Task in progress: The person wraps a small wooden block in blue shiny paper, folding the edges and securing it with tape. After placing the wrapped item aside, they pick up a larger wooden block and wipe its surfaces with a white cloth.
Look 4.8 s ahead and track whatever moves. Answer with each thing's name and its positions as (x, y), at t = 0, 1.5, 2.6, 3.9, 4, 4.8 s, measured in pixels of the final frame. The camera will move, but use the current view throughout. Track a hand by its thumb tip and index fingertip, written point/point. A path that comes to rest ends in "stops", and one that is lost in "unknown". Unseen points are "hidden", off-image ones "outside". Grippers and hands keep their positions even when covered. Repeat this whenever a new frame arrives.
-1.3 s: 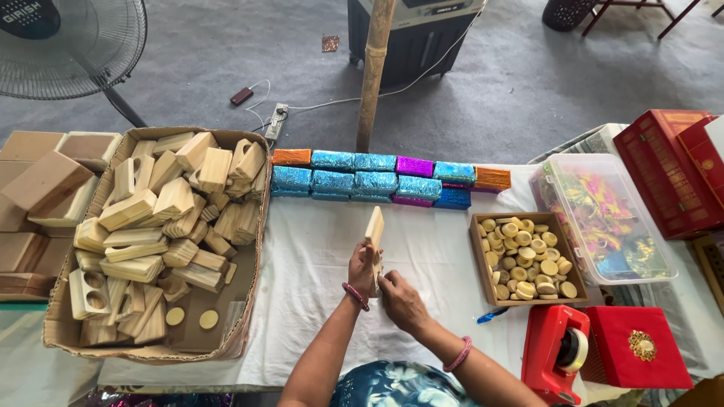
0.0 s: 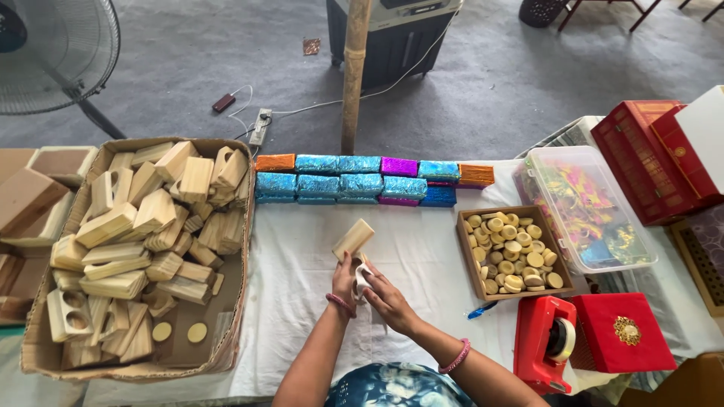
wooden block with two round holes and a swivel lid: (358, 262) (371, 266) (374, 279) (388, 284) (385, 276) (374, 251)
white wiping cloth: (363, 277) (384, 289) (378, 267) (377, 247) (377, 248) (381, 262)
left hand: (344, 251)/(356, 248) (361, 252)/(366, 252) (362, 255)/(377, 252) (371, 255)/(375, 238) (368, 253)/(375, 237) (362, 245)/(380, 238)
right hand: (366, 291)/(362, 269) (386, 284)/(384, 273) (387, 277)/(378, 272) (380, 260)/(378, 251) (380, 269)/(371, 252) (375, 290)/(377, 272)

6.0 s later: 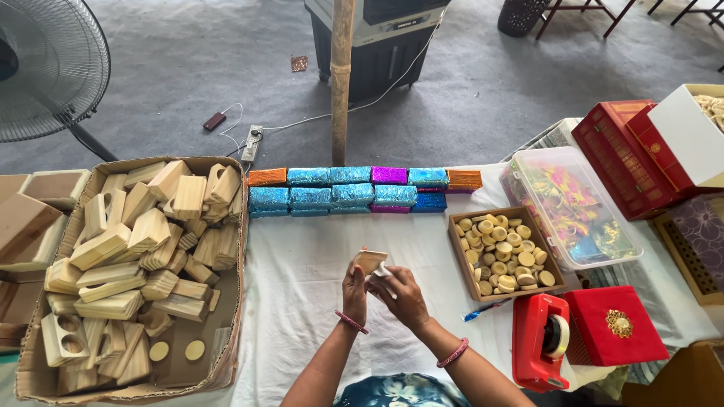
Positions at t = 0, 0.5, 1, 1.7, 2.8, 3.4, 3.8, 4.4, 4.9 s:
wooden block with two round holes and a swivel lid: (369, 269) (377, 280) (359, 278) (377, 279) (373, 297) (367, 291) (356, 277) (365, 276) (370, 293)
white wiping cloth: (381, 272) (396, 285) (380, 289) (377, 303) (389, 257) (366, 291) (368, 292) (374, 258) (398, 247)
left hand: (355, 266)/(365, 249) (348, 267)/(359, 252) (352, 267)/(365, 270) (359, 262)/(377, 260) (363, 269)/(383, 270) (352, 264)/(373, 262) (348, 264)/(357, 253) (342, 263)/(370, 257) (360, 273)/(376, 270)
right hand: (375, 289)/(376, 276) (392, 273)/(396, 272) (374, 297)/(380, 284) (378, 292)/(374, 283) (391, 265)/(388, 253) (372, 298)/(369, 292) (375, 297)/(366, 288) (360, 294)/(362, 267) (394, 247)/(393, 248)

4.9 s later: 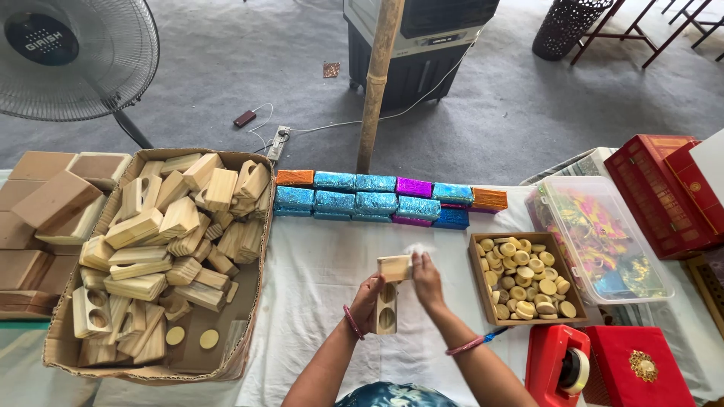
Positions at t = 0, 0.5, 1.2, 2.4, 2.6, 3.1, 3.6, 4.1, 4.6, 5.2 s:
wooden block with two round holes and a swivel lid: (388, 296) (386, 297) (393, 308) (394, 291) (402, 283) (419, 282) (402, 263) (403, 273) (408, 274) (399, 278)
white wiping cloth: (419, 253) (395, 261) (402, 272) (403, 295) (409, 308) (428, 309) (420, 299) (406, 292) (418, 290) (410, 298)
left hand: (380, 275)/(395, 274) (383, 270)/(396, 266) (393, 280)/(402, 280) (385, 270)/(401, 274) (397, 270)/(407, 272) (414, 271)/(424, 273) (397, 263)/(403, 262) (403, 259)/(406, 264) (397, 257)/(410, 260) (382, 261)/(397, 258)
right hand: (414, 253)/(413, 254) (391, 282)/(392, 261) (407, 270)/(407, 248) (402, 303)/(396, 289) (409, 299)/(403, 283) (424, 305)/(420, 289) (421, 301)/(414, 295) (405, 305)/(400, 297) (420, 279)/(416, 271) (407, 302)/(406, 290)

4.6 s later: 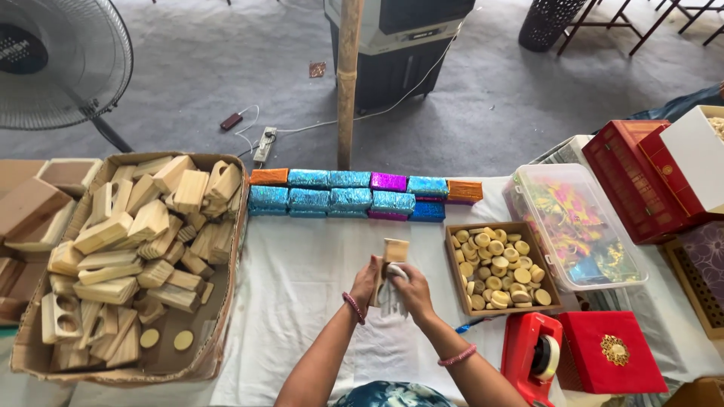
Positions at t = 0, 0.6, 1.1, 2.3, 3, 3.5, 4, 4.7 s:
wooden block with two round holes and a swivel lid: (384, 271) (375, 276) (383, 280) (377, 282) (367, 272) (376, 272) (369, 268) (361, 270)
white wiping cloth: (393, 287) (384, 296) (394, 297) (383, 290) (385, 282) (393, 281) (387, 281) (378, 284)
left hand: (371, 255)/(386, 258) (357, 260)/(373, 256) (372, 265)/(379, 260) (366, 266)/(379, 267) (351, 261)/(364, 258) (371, 260)/(381, 258) (385, 265)/(361, 261) (357, 260)/(362, 259)
right hand: (395, 277)/(391, 268) (381, 300)/(379, 288) (395, 285)/(388, 279) (384, 285)/(382, 274) (391, 275)/(387, 272) (391, 285)/(393, 272) (388, 277)/(383, 272) (379, 287)/(374, 278)

